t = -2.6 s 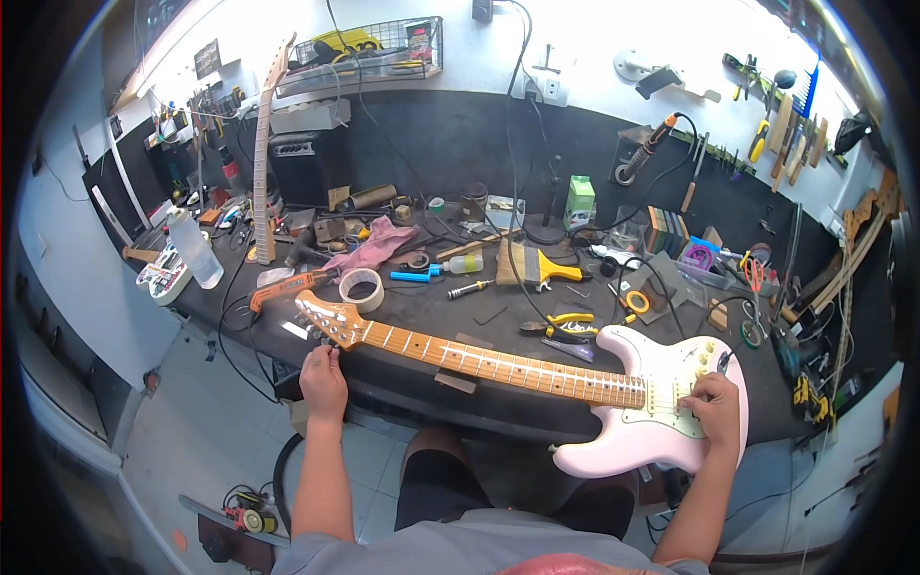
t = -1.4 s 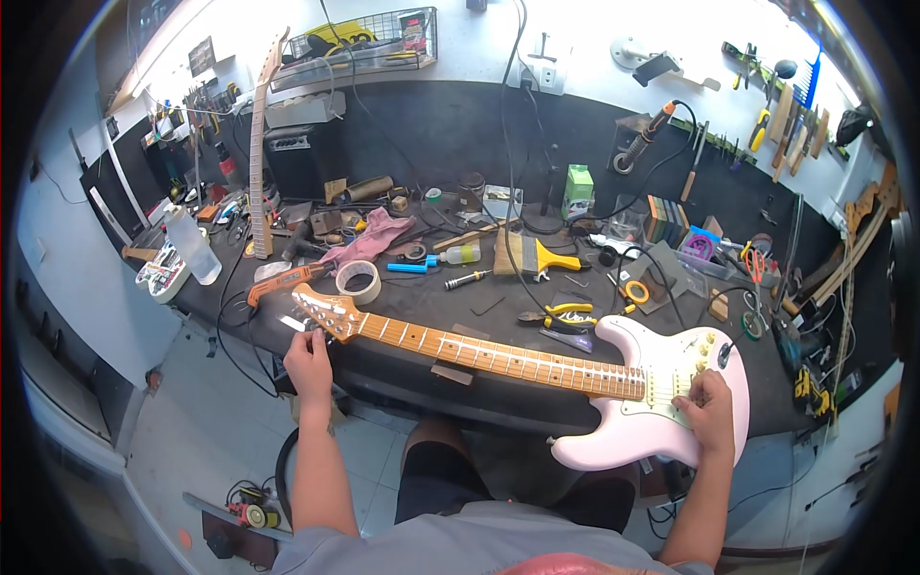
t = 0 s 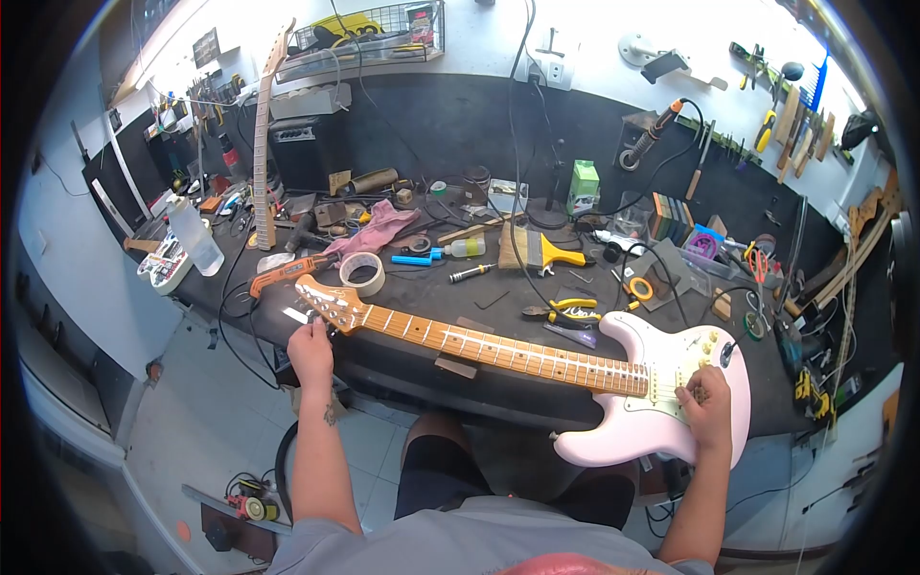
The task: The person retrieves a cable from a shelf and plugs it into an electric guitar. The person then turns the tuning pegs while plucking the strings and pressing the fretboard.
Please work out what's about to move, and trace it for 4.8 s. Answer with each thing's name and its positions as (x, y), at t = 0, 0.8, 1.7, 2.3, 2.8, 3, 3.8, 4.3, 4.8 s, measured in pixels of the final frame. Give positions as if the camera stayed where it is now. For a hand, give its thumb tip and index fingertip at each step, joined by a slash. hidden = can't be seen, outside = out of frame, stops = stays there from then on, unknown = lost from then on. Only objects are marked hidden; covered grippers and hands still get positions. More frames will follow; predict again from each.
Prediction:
pink electric guitar: (588, 372) (580, 371) (588, 372) (588, 372) (562, 367) (556, 368) (588, 372) (589, 372) (579, 370)

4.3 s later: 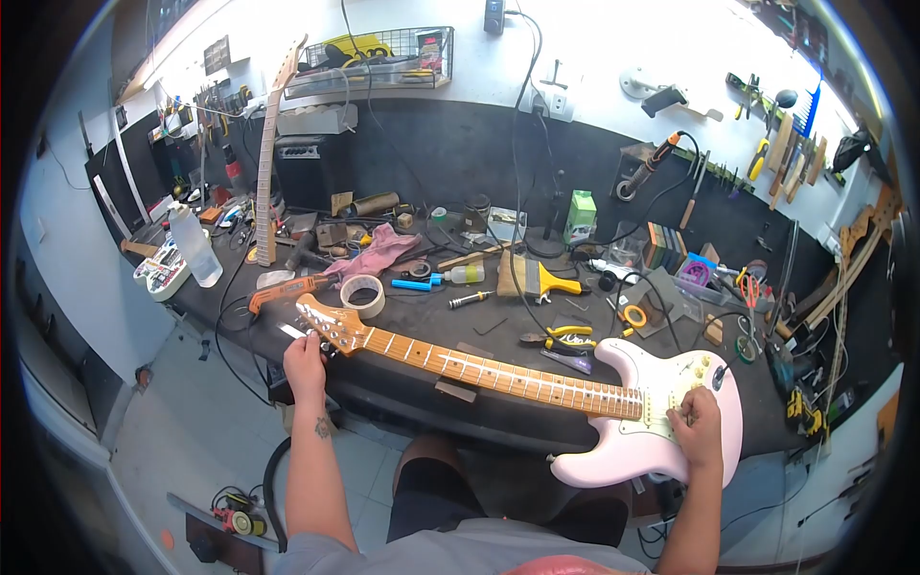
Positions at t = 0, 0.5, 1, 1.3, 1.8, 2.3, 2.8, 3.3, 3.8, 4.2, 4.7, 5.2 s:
pink electric guitar: (585, 397) (576, 395) (578, 396) (581, 397) (581, 396) (582, 396) (583, 397) (564, 392) (581, 395) stops
left hand: (312, 332)/(322, 344) (313, 332)/(321, 351) (308, 334)/(305, 329) (307, 339)/(306, 329) (306, 339)/(306, 330) (308, 338)/(307, 332) (308, 336)/(306, 332) (301, 331)/(301, 329) (299, 324)/(300, 330) (299, 323)/(299, 329) (287, 323)/(291, 325) (294, 319)/(293, 322)
right hand: (671, 418)/(690, 414) (677, 410)/(685, 409) (677, 411)/(689, 408) (676, 413)/(689, 410) (676, 413)/(689, 410) (676, 412)/(689, 410) (676, 413)/(689, 410) (679, 400)/(686, 401) stops

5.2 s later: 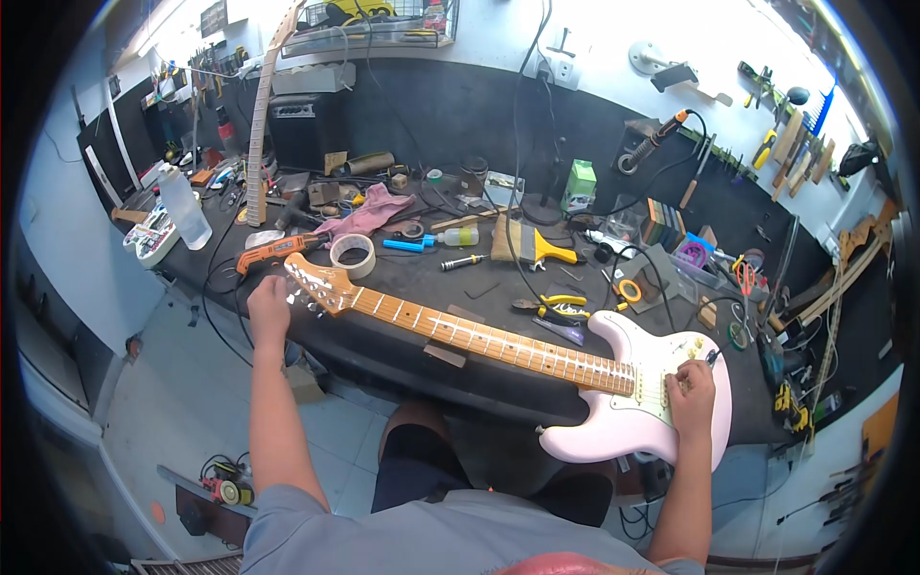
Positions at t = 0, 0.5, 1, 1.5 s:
pink electric guitar: (575, 367) (556, 363) stops

